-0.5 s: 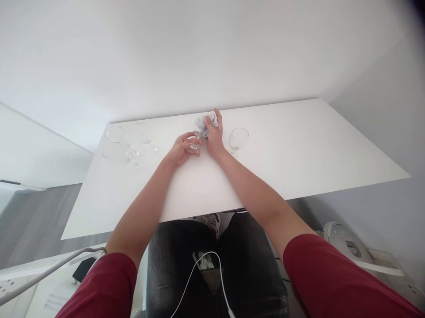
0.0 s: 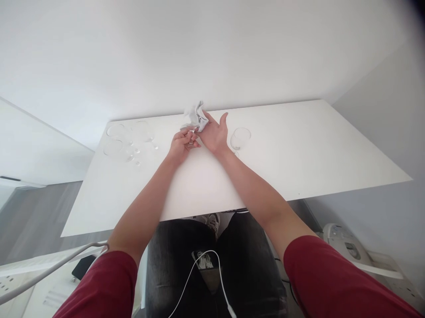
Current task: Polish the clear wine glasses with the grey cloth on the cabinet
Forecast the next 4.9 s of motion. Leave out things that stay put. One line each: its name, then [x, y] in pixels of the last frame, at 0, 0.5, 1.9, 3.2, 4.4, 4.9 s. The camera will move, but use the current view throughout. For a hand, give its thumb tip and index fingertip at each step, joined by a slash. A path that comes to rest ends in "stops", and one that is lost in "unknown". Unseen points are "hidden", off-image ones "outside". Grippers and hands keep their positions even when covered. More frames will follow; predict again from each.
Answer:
grey cloth: [196, 117] [203, 122] [195, 120] [185, 133] [189, 141] [192, 138]
clear wine glass: [194, 126] [200, 128] [196, 124] [175, 129] [170, 126] [176, 125]
left hand: [195, 133]/[198, 132] [201, 136]/[198, 145] [196, 133]/[193, 137] [176, 123]/[179, 121] [172, 124]/[171, 115] [177, 124]/[179, 116]
right hand: [218, 111]/[200, 114] [198, 121]/[203, 118] [196, 121]/[196, 121] [187, 129]/[190, 136] [186, 130]/[188, 137] [189, 125]/[190, 134]

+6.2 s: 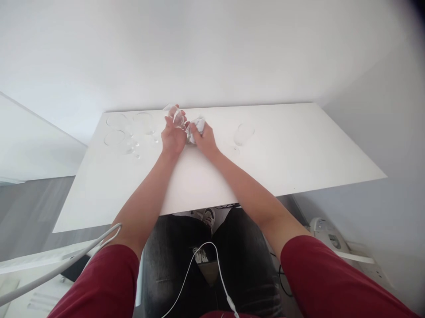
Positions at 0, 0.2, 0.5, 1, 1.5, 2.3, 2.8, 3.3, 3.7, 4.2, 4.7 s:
grey cloth: [197, 129] [199, 130] [198, 128] [211, 152] [242, 167] [241, 157] [192, 162] [171, 120] [190, 131] [197, 122] [195, 123]
clear wine glass: [177, 119] [181, 121] [185, 122] [211, 139] [251, 151] [246, 136] stops
clear wine glass: [146, 125] [146, 125] [146, 125] [146, 125] [146, 125] [146, 125] [146, 125] [167, 109] [175, 121] [171, 120] [168, 120]
left hand: [167, 114]/[180, 108] [172, 118]/[182, 107] [177, 123]/[187, 109] [181, 136]/[195, 106] [191, 128]/[194, 144] [195, 125]/[189, 142] [178, 114]/[183, 134] [164, 119]/[184, 115] [164, 114]/[173, 114] [161, 113]/[164, 114] [163, 113]/[163, 111]
right hand: [191, 122]/[193, 130] [191, 132]/[194, 133] [190, 135]/[193, 131] [206, 153]/[207, 158] [237, 162]/[237, 166] [237, 154]/[239, 152] [192, 162]/[179, 146] [172, 122]/[168, 117] [185, 127]/[189, 120] [199, 117]/[202, 113] [198, 115]/[200, 123]

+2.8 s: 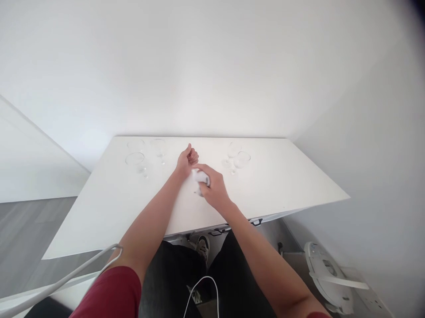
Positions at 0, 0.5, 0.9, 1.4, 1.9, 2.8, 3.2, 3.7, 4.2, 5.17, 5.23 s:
grey cloth: [201, 180] [181, 145] [196, 155] [201, 148] [199, 148] [197, 146] [197, 147] [205, 144] [210, 144] [203, 145] [205, 146]
clear wine glass: [159, 150] [177, 137] [182, 146] [179, 145] [178, 145] [186, 143] [185, 145] [191, 148] [204, 152] [200, 146] [200, 146]
left hand: [188, 141]/[190, 157] [172, 144]/[189, 142] [175, 140]/[181, 141] [173, 140]/[174, 140] [176, 139]/[175, 138] [185, 139]/[187, 139] [184, 140]/[186, 140] [199, 149]/[192, 139] [196, 145]/[203, 158] [201, 151]/[199, 156] [201, 152]/[199, 158]
right hand: [201, 180]/[191, 166] [182, 147]/[178, 143] [192, 152]/[195, 146] [203, 144]/[206, 141] [203, 142]/[204, 149] [197, 144]/[197, 133] [202, 140]/[198, 134] [206, 141]/[208, 136] [212, 139]/[213, 136] [210, 136]/[204, 139] [212, 135]/[204, 141]

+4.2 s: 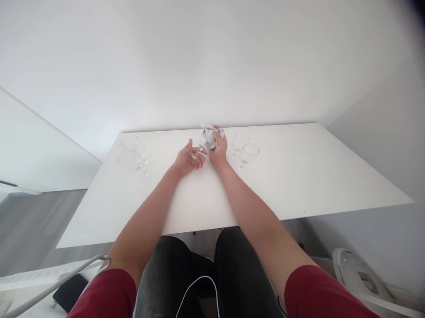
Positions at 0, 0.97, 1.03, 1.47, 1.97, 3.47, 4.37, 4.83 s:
grey cloth: [212, 137] [204, 138] [205, 139] [201, 136] hidden [195, 136] [191, 146] [196, 142]
clear wine glass: [205, 146] [199, 139] [199, 140] [199, 140] [200, 143] [198, 134] [180, 138] [177, 138]
left hand: [193, 139]/[204, 153] [199, 145]/[198, 151] [200, 147]/[198, 153] [202, 148]/[200, 154] [203, 150]/[199, 155] [200, 142]/[200, 147] [180, 133]/[184, 131] [174, 133]/[172, 127]
right hand: [213, 130]/[215, 127] [210, 127]/[204, 131] stops

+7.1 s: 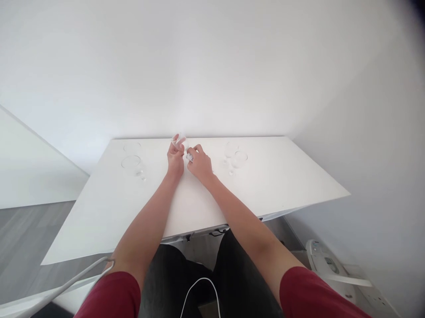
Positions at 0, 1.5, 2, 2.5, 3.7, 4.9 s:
grey cloth: [189, 157] [207, 174] [136, 171] [187, 156] [189, 161] [182, 166]
clear wine glass: [181, 144] [217, 154] stops
clear wine glass: [133, 166] [133, 166] [132, 164] [179, 143] [179, 150] [169, 153]
clear wine glass: [133, 151] [133, 151] [133, 151] [133, 151] hidden [116, 142]
left hand: [184, 144]/[180, 134] [186, 144]/[193, 151] [181, 144]/[186, 149] [162, 143]/[183, 141] unknown
right hand: [192, 161]/[188, 155] [211, 180]/[210, 172] [141, 175]/[132, 163] [189, 153]/[188, 151] [187, 157]/[190, 155] [181, 161]/[181, 156]

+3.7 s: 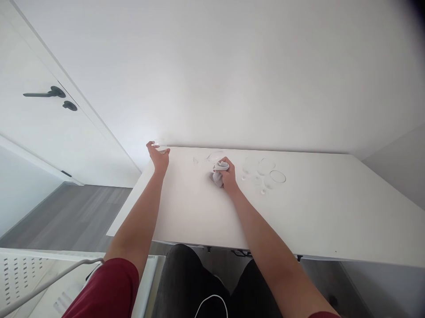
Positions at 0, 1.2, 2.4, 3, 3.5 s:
grey cloth: [219, 173] [212, 177] [214, 170] stops
clear wine glass: [211, 162] [201, 163] [200, 163] [198, 163] [200, 159]
right hand: [218, 169]/[221, 168] [212, 172]/[212, 168] [215, 167]/[215, 165] [214, 164]/[211, 164] [212, 168]/[207, 164]

